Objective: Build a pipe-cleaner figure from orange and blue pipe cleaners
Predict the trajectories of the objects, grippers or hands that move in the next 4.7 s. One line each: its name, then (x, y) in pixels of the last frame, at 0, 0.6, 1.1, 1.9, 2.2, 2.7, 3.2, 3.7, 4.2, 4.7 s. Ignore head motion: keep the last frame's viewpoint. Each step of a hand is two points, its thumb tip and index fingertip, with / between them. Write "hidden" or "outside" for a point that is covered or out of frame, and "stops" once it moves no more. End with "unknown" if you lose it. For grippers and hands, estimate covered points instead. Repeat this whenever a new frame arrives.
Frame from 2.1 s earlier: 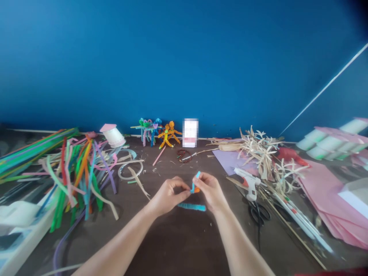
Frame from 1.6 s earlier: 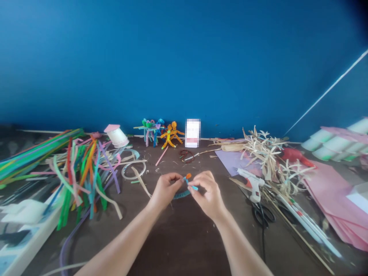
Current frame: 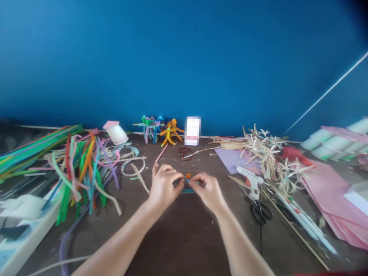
orange and blue pipe-cleaner figure: (182, 186) (184, 192) (182, 186) (183, 192) (181, 199) (180, 199) (180, 189) (175, 188) (184, 193) (181, 188)
left hand: (182, 180)/(184, 181) (188, 183)/(190, 184) (180, 179)/(183, 181) (188, 182)/(191, 183) (191, 188)/(192, 189) (192, 185)/(190, 190) (183, 180)/(184, 183) (184, 182)/(186, 186) (190, 185)/(192, 188) (183, 179)/(187, 182)
right hand: (191, 182)/(190, 185) (195, 178)/(197, 183) (192, 184)/(190, 185) (196, 177)/(197, 184) (194, 178)/(194, 183) (194, 177)/(195, 183) (192, 184)/(190, 187) (193, 182)/(192, 186) (195, 182)/(196, 186) (191, 182)/(189, 184)

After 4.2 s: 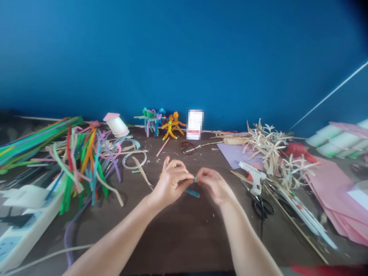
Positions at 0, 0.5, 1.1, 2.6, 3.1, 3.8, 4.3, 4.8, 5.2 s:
orange and blue pipe-cleaner figure: (186, 187) (183, 182) (182, 185) (180, 186) (181, 184) (183, 184) (181, 188) (179, 178) (180, 179)
left hand: (193, 179)/(194, 182) (185, 173)/(189, 176) (186, 175)/(189, 177) (188, 178)/(189, 180) (188, 177)/(190, 180) (190, 180)/(190, 176) (186, 179)/(190, 175) (183, 168)/(186, 168) (185, 169)/(185, 163)
right hand: (197, 176)/(199, 180) (194, 177)/(191, 178) (193, 174)/(191, 174) (194, 179)/(192, 179) (195, 177)/(194, 180) (193, 176)/(192, 176) (194, 173)/(192, 171) (125, 207)/(124, 213) (81, 220)/(84, 214)

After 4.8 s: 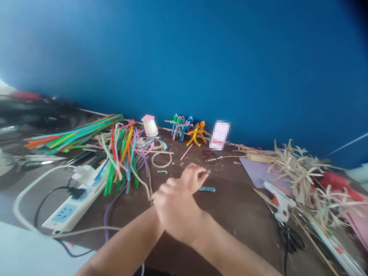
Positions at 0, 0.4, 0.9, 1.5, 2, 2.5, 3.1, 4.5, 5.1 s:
light blue pipe cleaner: (130, 167) (130, 167) (133, 162) (213, 148) (218, 169) (232, 168) (237, 173) (238, 175) (239, 177)
left hand: (208, 176)/(210, 176) (209, 178)/(209, 171) (210, 177)/(209, 173) (209, 176)/(211, 174) (213, 178)/(215, 177) stops
right hand: (160, 201)/(158, 206) (121, 203)/(122, 199) (135, 191)/(132, 192) (251, 159)/(250, 152) (235, 174)/(228, 166) (218, 178)/(214, 178) stops

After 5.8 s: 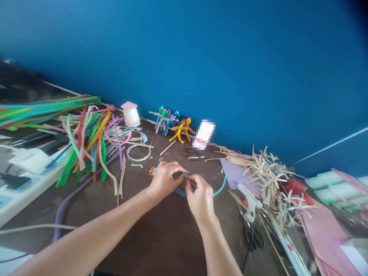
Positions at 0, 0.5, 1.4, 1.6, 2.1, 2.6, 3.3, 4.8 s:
orange and blue pipe-cleaner figure: (175, 182) (172, 190) (171, 191) (169, 188) (177, 187) (174, 189) (177, 188) (178, 186)
left hand: (182, 174)/(185, 175) (189, 181)/(189, 182) (184, 182)/(187, 184) (188, 183)/(187, 185) (190, 176)/(189, 177) (184, 182)/(187, 185) (190, 178)/(189, 179) (188, 176)/(189, 176)
right hand: (190, 181)/(187, 180) (195, 178)/(191, 180) (194, 181)/(190, 183) (193, 180)/(190, 184) (192, 181)/(189, 187) (191, 185)/(189, 187) (192, 181)/(193, 190) (190, 181)/(187, 186)

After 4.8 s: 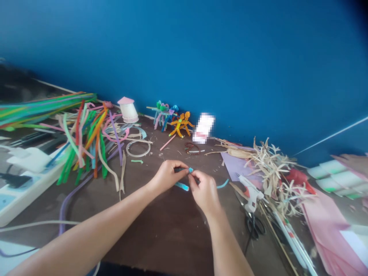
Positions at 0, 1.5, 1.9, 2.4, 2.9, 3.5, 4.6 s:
light blue pipe cleaner: (221, 186) (225, 193) (223, 194) (224, 192) (227, 199) (225, 199) (192, 170)
left hand: (188, 170)/(190, 170) (190, 174)/(191, 175) (188, 170)/(188, 171) (185, 170)/(188, 171) (186, 174)/(187, 177) (186, 171)/(188, 172) (188, 170)/(191, 170)

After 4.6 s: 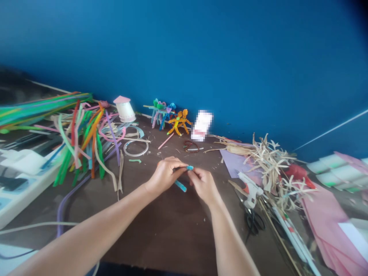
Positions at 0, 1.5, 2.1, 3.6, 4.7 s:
orange and blue pipe-cleaner figure: (178, 179) (177, 185) (176, 177) (185, 174) (184, 165)
light blue pipe cleaner: (190, 168) (213, 204) (187, 172) (196, 165) (198, 162)
left hand: (187, 168)/(189, 168) (186, 177)/(188, 179) (183, 169)/(183, 172) (186, 169)/(189, 164) (184, 163)/(189, 158)
right hand: (189, 171)/(189, 183) (194, 172)/(192, 176) (186, 178)/(184, 183) (195, 165)/(193, 171) (200, 164)/(196, 166)

